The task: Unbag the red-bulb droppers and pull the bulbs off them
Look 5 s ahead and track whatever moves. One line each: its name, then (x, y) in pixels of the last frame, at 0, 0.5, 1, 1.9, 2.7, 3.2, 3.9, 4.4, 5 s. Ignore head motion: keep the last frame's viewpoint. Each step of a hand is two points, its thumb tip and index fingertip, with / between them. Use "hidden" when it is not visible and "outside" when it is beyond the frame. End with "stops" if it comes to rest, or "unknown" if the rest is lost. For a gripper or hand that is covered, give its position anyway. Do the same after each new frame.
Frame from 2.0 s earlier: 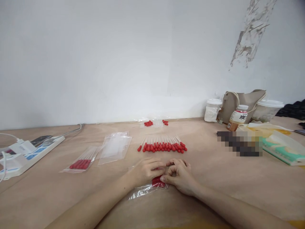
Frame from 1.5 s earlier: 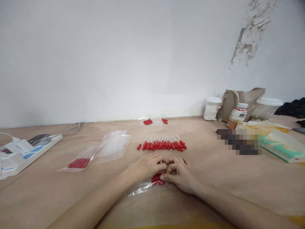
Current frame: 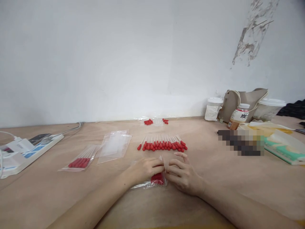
clear zip bag: (151, 183) (152, 184) (153, 181) (150, 172) (153, 174) (155, 173) (153, 178) stops
red-bulb dropper: hidden hidden hidden hidden (162, 170) (168, 165) (160, 158) (134, 142) (138, 146)
bunch of red-bulb droppers: (157, 179) (157, 183) (156, 180) (156, 172) (160, 175) stops
right hand: (169, 172)/(168, 178) (167, 178)/(164, 177) (167, 176)/(167, 179) (163, 177)/(160, 159) (167, 170)/(165, 169) (174, 165)/(172, 163) (167, 173)/(161, 172) (175, 164)/(168, 156) (176, 168)/(169, 154)

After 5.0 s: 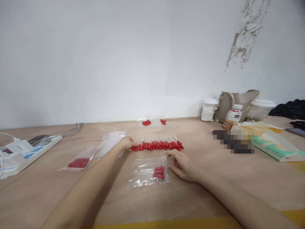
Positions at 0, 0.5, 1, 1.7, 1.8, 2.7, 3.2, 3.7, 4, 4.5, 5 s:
clear zip bag: (149, 172) (149, 172) (152, 171) (150, 169) (150, 170) (151, 170) (150, 171) (153, 180) (153, 180) (147, 172) (145, 172)
bunch of red-bulb droppers: (156, 172) (156, 172) (157, 173) (155, 170) (156, 170) (167, 164) (185, 145) (153, 161) (147, 159) hidden hidden
left hand: (143, 146)/(135, 145) (137, 143)/(133, 145) (148, 178)/(153, 165) (148, 172)/(153, 162) (148, 172)/(153, 162) (147, 175)/(152, 163) (143, 181)/(151, 172) (159, 156)/(162, 159) (152, 152)/(153, 152) unknown
right hand: (172, 166)/(166, 153) (170, 166)/(167, 167) (169, 166)/(165, 167) (166, 175)/(158, 167) (164, 177)/(158, 167) (170, 172)/(167, 162) (188, 142)/(187, 141) (162, 176)/(151, 172) (162, 172)/(156, 162) (164, 165)/(158, 168) (167, 173)/(160, 172)

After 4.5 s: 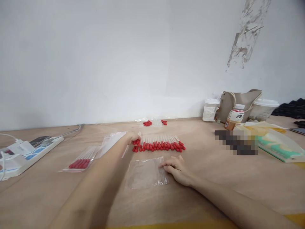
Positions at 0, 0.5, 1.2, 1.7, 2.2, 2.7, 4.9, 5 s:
clear zip bag: (148, 174) (146, 173) (149, 167) (204, 132) (208, 137) (202, 127) (199, 147) (199, 147)
bunch of red-bulb droppers: hidden hidden (134, 147) (135, 147) (142, 145) (137, 147) hidden hidden
red-bulb dropper: hidden hidden hidden hidden (187, 133) (180, 123) (165, 119) (157, 131)
right hand: (165, 167)/(159, 169) (169, 174)/(162, 173) (169, 166)/(167, 168) (204, 131)/(205, 132) (211, 133)/(210, 132) (203, 137)/(200, 132) (175, 127)/(173, 124) (174, 135)/(171, 135)

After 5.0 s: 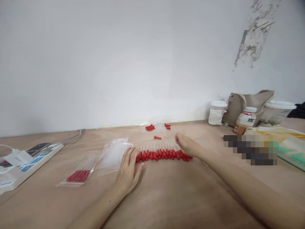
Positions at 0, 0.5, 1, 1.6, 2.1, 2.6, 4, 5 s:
clear zip bag: (209, 156) (209, 156) (202, 150) (201, 151) (210, 156) stops
clear zip bag: (81, 171) (81, 171) (81, 171) (81, 171) (83, 172) outside (159, 182) (160, 183)
bunch of red-bulb droppers: (80, 174) (80, 174) (80, 174) (80, 174) (82, 175) outside (162, 182) (163, 183)
left hand: (141, 163)/(140, 149) (134, 156)/(137, 152) (136, 151)/(137, 156) (130, 151)/(131, 149) (89, 159)/(78, 165) (97, 208)/(103, 202) (170, 192)/(170, 171) (171, 191)/(172, 171)
right hand: (180, 142)/(177, 142) (192, 151)/(193, 148) (206, 147)/(211, 144) (202, 144)/(205, 141) (196, 157)/(195, 154) (184, 168)/(184, 167) (172, 176)/(174, 181) (171, 179)/(171, 179)

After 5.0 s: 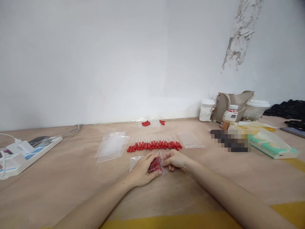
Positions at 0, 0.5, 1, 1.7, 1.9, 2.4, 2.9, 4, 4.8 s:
clear zip bag: (152, 165) (151, 170) (150, 173) (150, 173) (149, 172) (149, 172) (148, 172) (151, 170) (148, 166)
left hand: (160, 173)/(162, 157) (156, 159)/(163, 156) (159, 158)/(162, 162) (160, 160)/(161, 162) (159, 158)/(159, 161) (158, 158)/(159, 162) (157, 159)/(157, 162) (152, 165)/(157, 156) (146, 172)/(150, 160)
right hand: (162, 164)/(162, 164) (160, 163)/(164, 165) (159, 166)/(164, 165) (159, 165)/(163, 166) (162, 163)/(164, 164) (169, 163)/(163, 159) (163, 163)/(161, 167) (165, 158)/(159, 158) (158, 162)/(157, 159)

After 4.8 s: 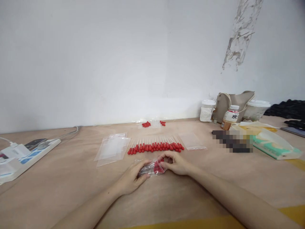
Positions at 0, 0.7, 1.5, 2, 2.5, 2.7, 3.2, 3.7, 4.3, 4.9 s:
red-bulb dropper: (160, 163) (165, 160) (167, 140) (174, 144) hidden hidden hidden hidden hidden hidden
bunch of red-bulb droppers: (157, 169) (157, 169) (156, 168) (156, 168) (157, 170) (157, 171) (163, 169) (173, 166) (180, 164) (176, 135)
left hand: (149, 175)/(152, 162) (148, 175)/(153, 163) (149, 176)/(154, 165) (148, 173)/(153, 165) (150, 177)/(154, 164) (152, 179)/(156, 163) (151, 177)/(157, 165) (151, 177)/(157, 166) (149, 177)/(154, 162) (146, 174)/(154, 166)
right hand: (161, 164)/(159, 161) (168, 162)/(165, 159) (171, 142)/(168, 141) (172, 146)/(173, 147) (162, 170)/(159, 163) (161, 180)/(160, 166) (169, 175)/(166, 168) (177, 172)/(173, 163) (185, 168)/(182, 162) (180, 135)/(179, 134)

